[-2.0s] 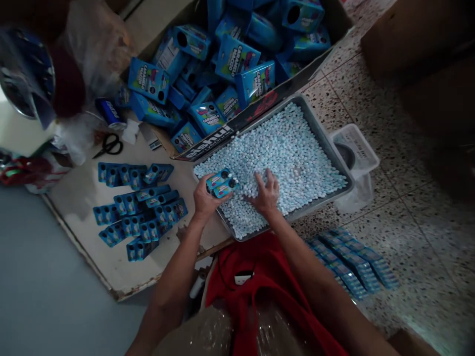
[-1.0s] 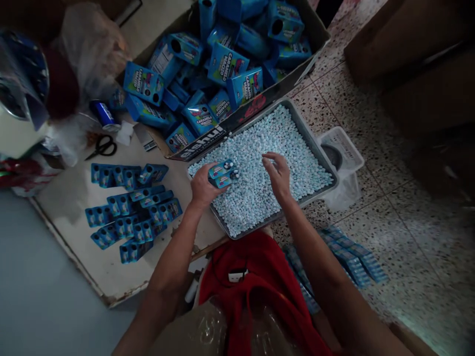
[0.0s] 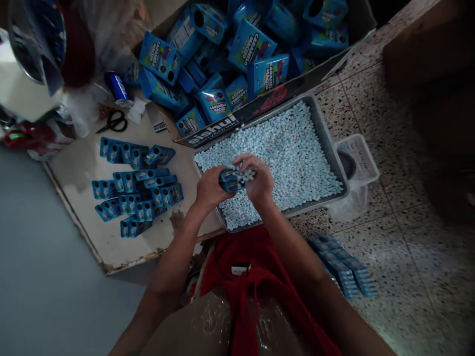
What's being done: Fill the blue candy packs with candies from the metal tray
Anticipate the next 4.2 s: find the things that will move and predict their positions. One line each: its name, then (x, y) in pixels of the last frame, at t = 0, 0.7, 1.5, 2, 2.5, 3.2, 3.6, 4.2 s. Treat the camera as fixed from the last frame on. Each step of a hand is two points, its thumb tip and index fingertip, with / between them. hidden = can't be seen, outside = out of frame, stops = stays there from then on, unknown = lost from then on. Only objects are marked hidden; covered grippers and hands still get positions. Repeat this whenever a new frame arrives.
pair of blue candy packs: (229, 180) (226, 176) (173, 159) stops
pair of blue candy packs: hidden hidden hidden (207, 43) (207, 115) (244, 165) (244, 179) (236, 184)
left hand: (232, 190)/(226, 169) (233, 189)/(216, 171) (173, 165)/(139, 167) (166, 91)/(165, 46) (169, 76)/(204, 88) (261, 182)/(233, 134) (254, 198)/(234, 173) (249, 202)/(229, 178)
right hand: (255, 160)/(242, 174) (274, 167)/(272, 170) (200, 52)/(202, 19) (209, 63)/(212, 37) (234, 119)/(225, 92) (269, 153)/(257, 156) (239, 201)/(238, 179) (236, 210)/(235, 182)

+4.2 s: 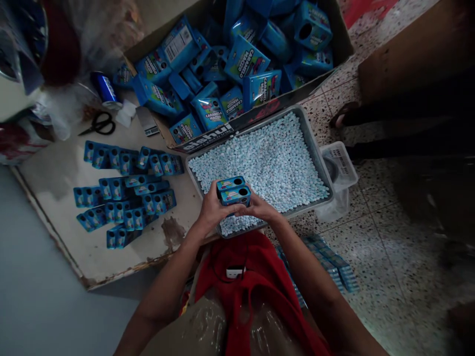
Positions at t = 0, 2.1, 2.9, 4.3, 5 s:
pair of blue candy packs: (233, 191) (247, 178) (238, 179) (246, 158) (231, 169)
left hand: (246, 209)/(226, 186) (255, 194)/(244, 166) (251, 187)/(240, 167) (259, 165)/(236, 151) (246, 181)/(232, 159)

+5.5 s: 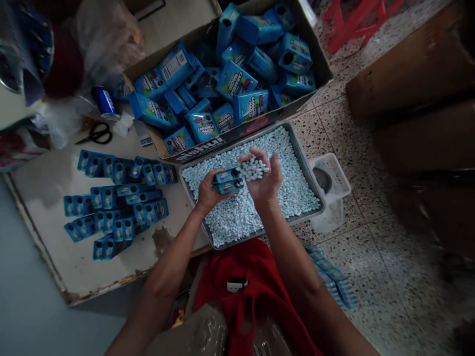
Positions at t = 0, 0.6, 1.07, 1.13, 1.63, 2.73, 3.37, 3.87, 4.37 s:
pair of blue candy packs: (227, 181) (221, 184) (205, 187) (208, 187) (212, 188) (194, 202) (33, 255) (56, 253) (72, 251)
pair of blue candy packs: hidden hidden hidden hidden hidden hidden hidden (181, 139) (196, 121)
left hand: (234, 191)/(220, 171) (225, 200)/(214, 175) (213, 200)/(198, 180) (215, 201)/(200, 180) (220, 197)/(208, 178) (202, 219)/(183, 197) (34, 260)/(2, 272) unknown
right hand: (275, 151)/(252, 154) (253, 180)/(263, 171) (235, 176)/(241, 170) (237, 177)/(242, 173) (233, 174)/(220, 181) (263, 189)/(266, 187) (245, 187)/(254, 184) (182, 140)/(194, 129) (194, 128)/(201, 110)

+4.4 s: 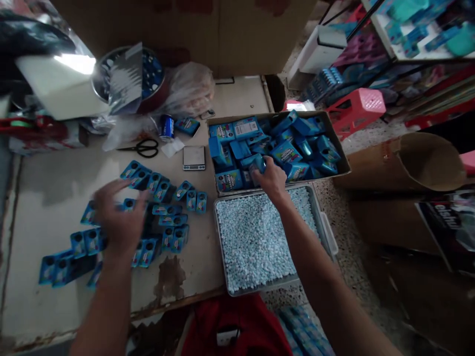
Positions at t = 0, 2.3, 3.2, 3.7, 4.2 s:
pair of blue candy packs: (257, 165) (231, 227) (271, 231) (267, 220) (261, 228)
left hand: (147, 195)/(132, 182) (240, 245)/(235, 243) (275, 241)/(272, 230) (273, 238)/(266, 215) (267, 236)/(265, 217)
right hand: (256, 170)/(263, 158) (295, 252)/(282, 252) (291, 244)/(289, 231) (297, 223)/(294, 221) (319, 227)/(309, 224)

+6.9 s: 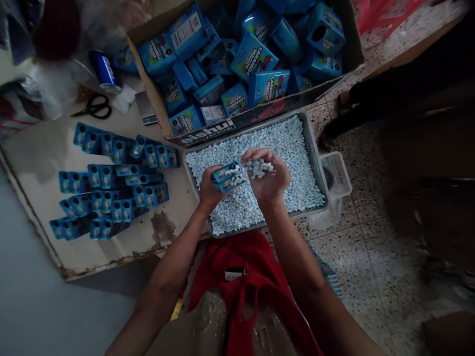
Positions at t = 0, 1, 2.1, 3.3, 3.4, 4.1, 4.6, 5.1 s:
pair of blue candy packs: (227, 177) (218, 176) (214, 183) (220, 199) (221, 199) (116, 240) hidden hidden
blue candy pack: hidden hidden hidden hidden hidden (152, 98) (152, 93) (135, 85)
blue candy pack: (253, 59) (253, 59) (253, 59) (253, 59) (253, 59) (253, 59) (242, 62) (222, 64)
left hand: (236, 190)/(222, 170) (233, 182)/(212, 173) (227, 191)/(209, 175) (227, 214)/(214, 182) (224, 209)/(216, 185) (132, 237)/(110, 238) (156, 97)/(168, 89) (144, 98)/(125, 84)
right hand: (273, 155)/(254, 164) (243, 150)/(246, 139) (257, 176)/(243, 188) (229, 204)/(221, 187) (227, 202)/(219, 187) (230, 162)/(232, 153) (240, 62)/(250, 44) (215, 77)/(224, 56)

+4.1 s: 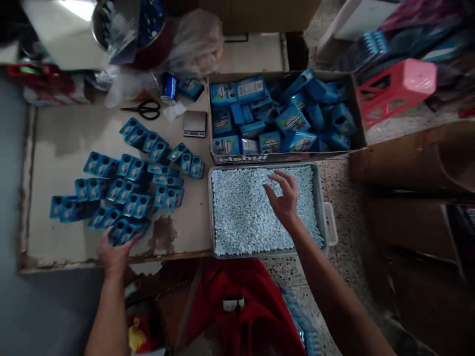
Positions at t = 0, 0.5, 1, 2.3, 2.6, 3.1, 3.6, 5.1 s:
blue candy pack: (222, 123) (224, 119) (219, 112) (242, 186) (246, 186) (239, 193) (225, 192) (252, 196)
blue candy pack: (292, 121) (284, 117) (282, 118) (269, 199) (260, 194) (249, 203) (227, 199) (248, 207)
left hand: (139, 233)/(118, 228) (222, 122)/(232, 120) (218, 121)/(208, 108) (250, 193)/(233, 182) (246, 196)/(242, 189) (247, 199)/(238, 192) (227, 195)/(222, 194) (248, 214)/(249, 192)
right hand: (265, 185)/(268, 179) (285, 117)/(293, 108) (277, 124)/(285, 113) (275, 202)/(273, 200) (261, 202)/(259, 206) (243, 205)/(237, 219) (264, 189)/(261, 184) (292, 200)/(283, 195)

